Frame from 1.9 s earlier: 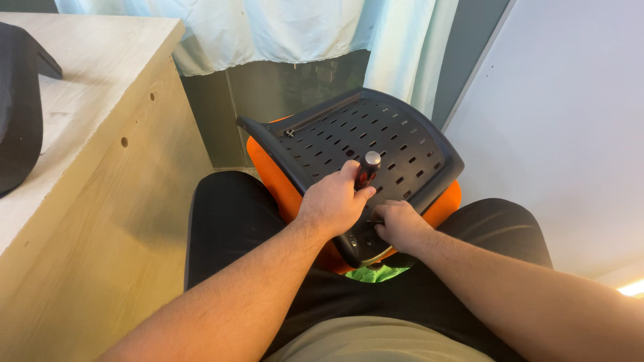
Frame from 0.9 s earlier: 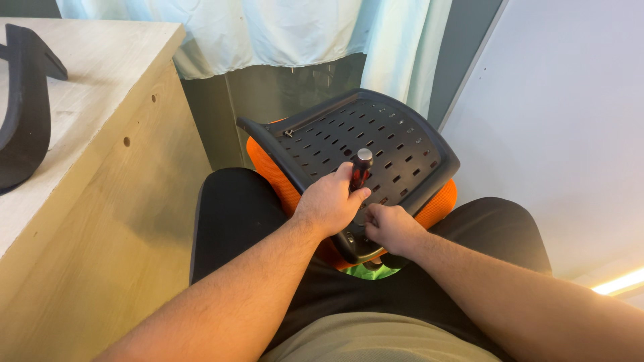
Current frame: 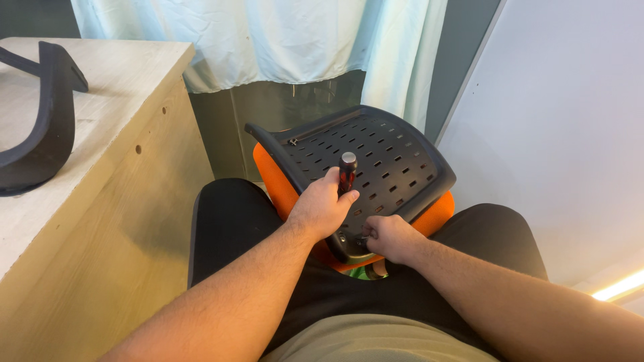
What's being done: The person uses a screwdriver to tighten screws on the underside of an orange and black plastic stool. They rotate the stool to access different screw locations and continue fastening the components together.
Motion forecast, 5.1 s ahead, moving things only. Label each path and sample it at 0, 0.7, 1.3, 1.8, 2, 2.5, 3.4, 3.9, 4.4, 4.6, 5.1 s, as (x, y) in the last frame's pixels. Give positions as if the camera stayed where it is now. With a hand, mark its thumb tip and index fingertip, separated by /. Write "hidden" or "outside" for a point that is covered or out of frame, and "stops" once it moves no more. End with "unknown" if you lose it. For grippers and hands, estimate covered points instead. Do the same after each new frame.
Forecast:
red and black screwdriver: (345, 181) (344, 180) (349, 183) (353, 184) (353, 183) (354, 184) (358, 189) (364, 193) (399, 194) (410, 197) (401, 198)
left hand: (356, 192)/(343, 184) (355, 194)/(345, 183) (358, 198)/(346, 187) (360, 200)/(348, 191) (360, 200)/(348, 192) (361, 202)/(349, 193) (362, 205)/(349, 197) (365, 211)/(357, 201) (361, 221)/(355, 222) (352, 225)/(349, 222) (358, 228)/(369, 228)
right hand: (372, 242)/(368, 234) (367, 240)/(363, 239) (366, 243)/(362, 240) (367, 247)/(364, 243) (369, 244)/(364, 241) (364, 244)/(372, 246) (361, 239)/(370, 243) (378, 204)/(368, 190) (406, 179)/(404, 176) (426, 177)/(426, 178) (407, 190)/(412, 176)

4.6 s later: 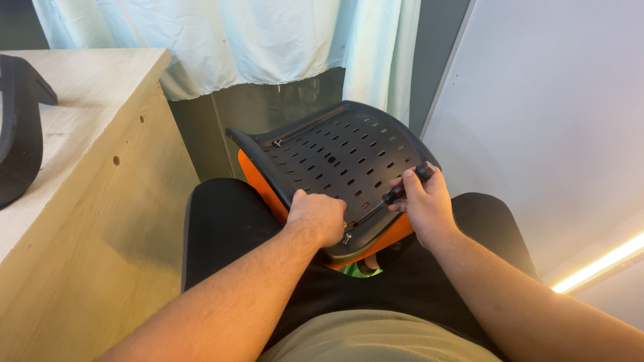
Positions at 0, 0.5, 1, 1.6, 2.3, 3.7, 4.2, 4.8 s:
red and black screwdriver: (394, 194) (386, 196) (381, 200) (380, 199) (373, 196) (362, 195) (362, 197) (353, 194)
left hand: (338, 225)/(336, 222) (345, 227)/(357, 226) (328, 235)/(356, 229) (340, 233)/(352, 229) (352, 233)/(351, 222) (359, 211)/(356, 201) (363, 216)/(357, 199) (354, 210)/(354, 199)
right hand: (409, 173)/(409, 174) (391, 187)/(395, 173) (382, 193)/(386, 177) (383, 191)/(388, 178) (369, 191)/(379, 178) (374, 168)/(363, 156) (369, 164)/(367, 167) (363, 213)/(355, 207)

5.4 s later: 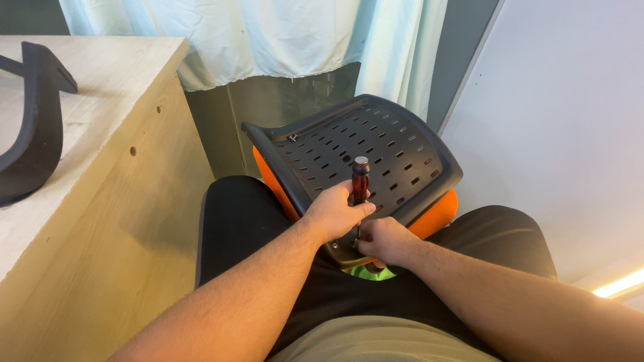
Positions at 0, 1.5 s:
left hand: (372, 209)/(365, 200) (367, 199)/(363, 184)

